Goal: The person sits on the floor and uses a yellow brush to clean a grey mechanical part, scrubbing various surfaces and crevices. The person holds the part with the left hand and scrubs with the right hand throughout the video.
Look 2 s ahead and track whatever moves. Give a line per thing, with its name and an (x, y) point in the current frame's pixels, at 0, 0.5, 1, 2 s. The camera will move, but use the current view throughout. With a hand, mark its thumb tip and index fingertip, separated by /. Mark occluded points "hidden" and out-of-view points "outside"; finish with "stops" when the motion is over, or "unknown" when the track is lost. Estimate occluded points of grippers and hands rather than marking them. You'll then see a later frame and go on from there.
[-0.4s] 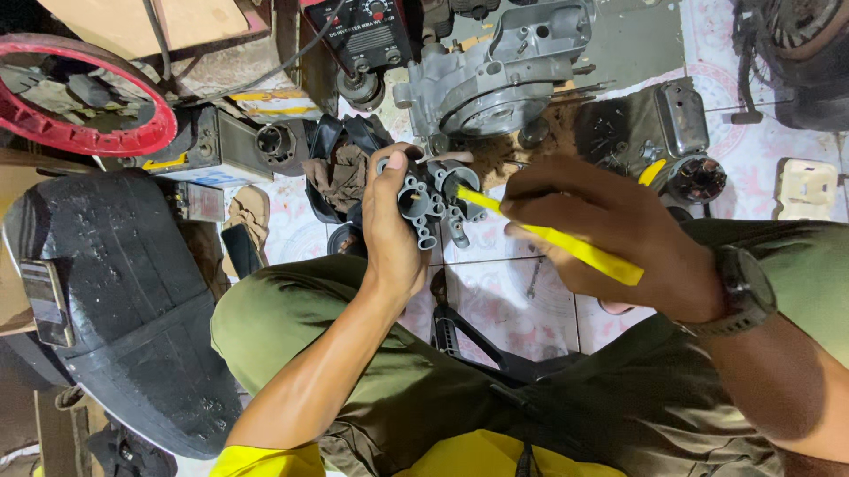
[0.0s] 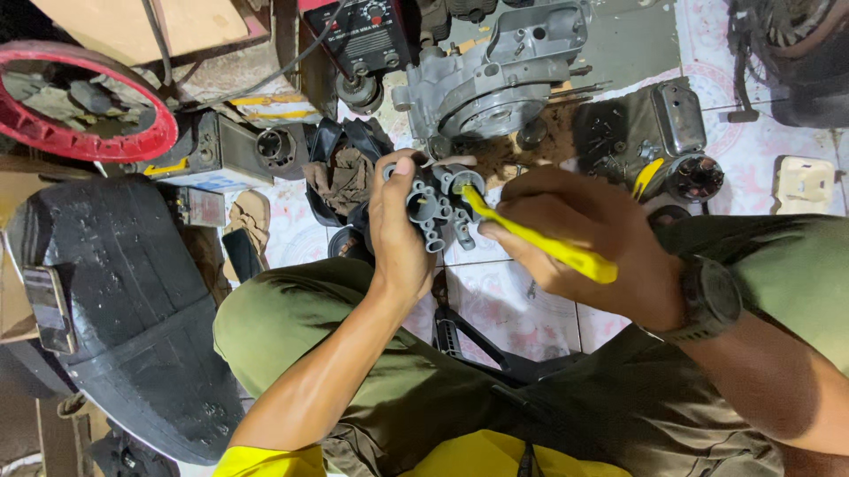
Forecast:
grey metal carburetor body: (439, 203) (432, 208) (431, 206) (422, 205)
yellow toothbrush: (533, 236) (513, 238) (507, 234) (640, 168)
right hand: (492, 234)/(503, 215) (472, 238)/(510, 236) (466, 233)/(486, 206) (569, 161)/(569, 158)

